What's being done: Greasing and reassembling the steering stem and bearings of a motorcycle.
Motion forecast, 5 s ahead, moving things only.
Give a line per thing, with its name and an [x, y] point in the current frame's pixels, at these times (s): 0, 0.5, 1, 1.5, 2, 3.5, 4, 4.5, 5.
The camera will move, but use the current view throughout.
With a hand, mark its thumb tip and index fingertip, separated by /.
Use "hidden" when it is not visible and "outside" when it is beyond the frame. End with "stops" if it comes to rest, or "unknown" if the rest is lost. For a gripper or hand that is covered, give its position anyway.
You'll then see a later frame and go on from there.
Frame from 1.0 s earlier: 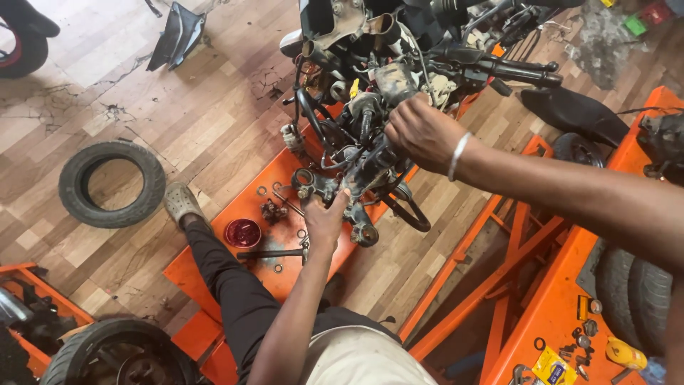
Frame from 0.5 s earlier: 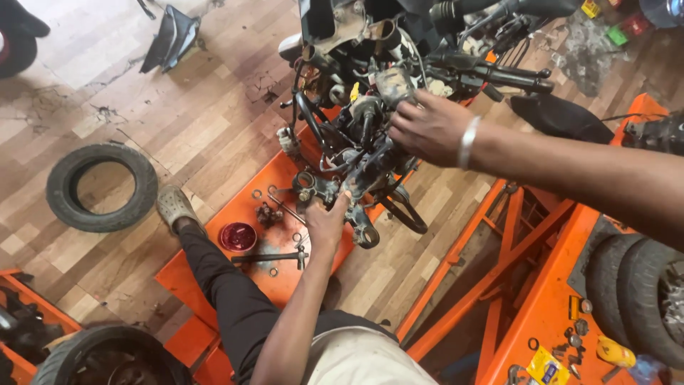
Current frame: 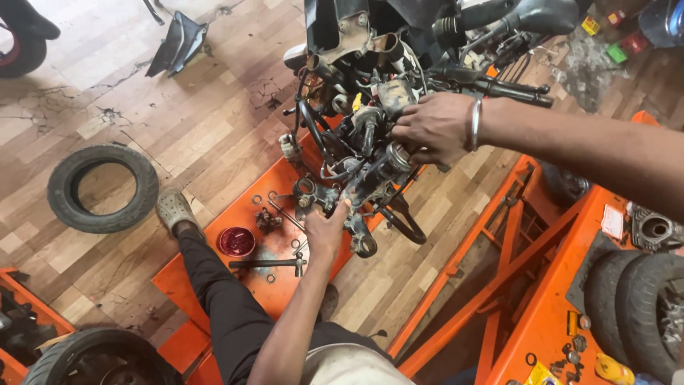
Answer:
steering stem with lower triple clamp: [341, 209] [336, 202] [341, 195] [333, 189] [341, 183] [343, 178] [328, 181] [288, 184] [344, 181]
round metal steering stem nut: [399, 153] [396, 145] [394, 124] stops
left hand: [346, 202]/[338, 206] [345, 195]/[337, 198] [306, 173]/[290, 163] [278, 151]/[260, 143] [314, 161]/[307, 162] [316, 158]/[309, 165] [305, 164]/[297, 170] [258, 184]/[249, 182] [323, 128]/[321, 131]
right hand: [412, 159]/[405, 138] [400, 155]/[419, 137] [478, 133]/[474, 118] [411, 324]/[413, 325] [383, 178]/[396, 157] [365, 250]/[373, 247] [334, 267]/[340, 260] [329, 247]/[336, 241] [357, 270]/[353, 267]

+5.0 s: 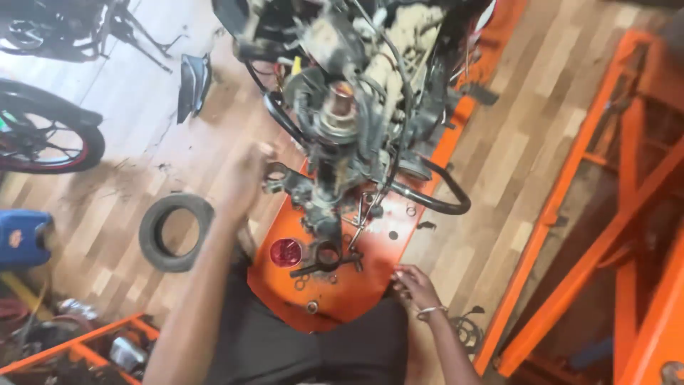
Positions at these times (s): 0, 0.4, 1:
steering stem with lower triple clamp: [313, 201] [372, 227] [357, 202]
left hand: [258, 149]/[264, 149] [214, 189]/[231, 202] [170, 226]/[177, 234]
right hand: [398, 270]/[394, 265] [443, 292]/[453, 271] [369, 256]/[410, 255]

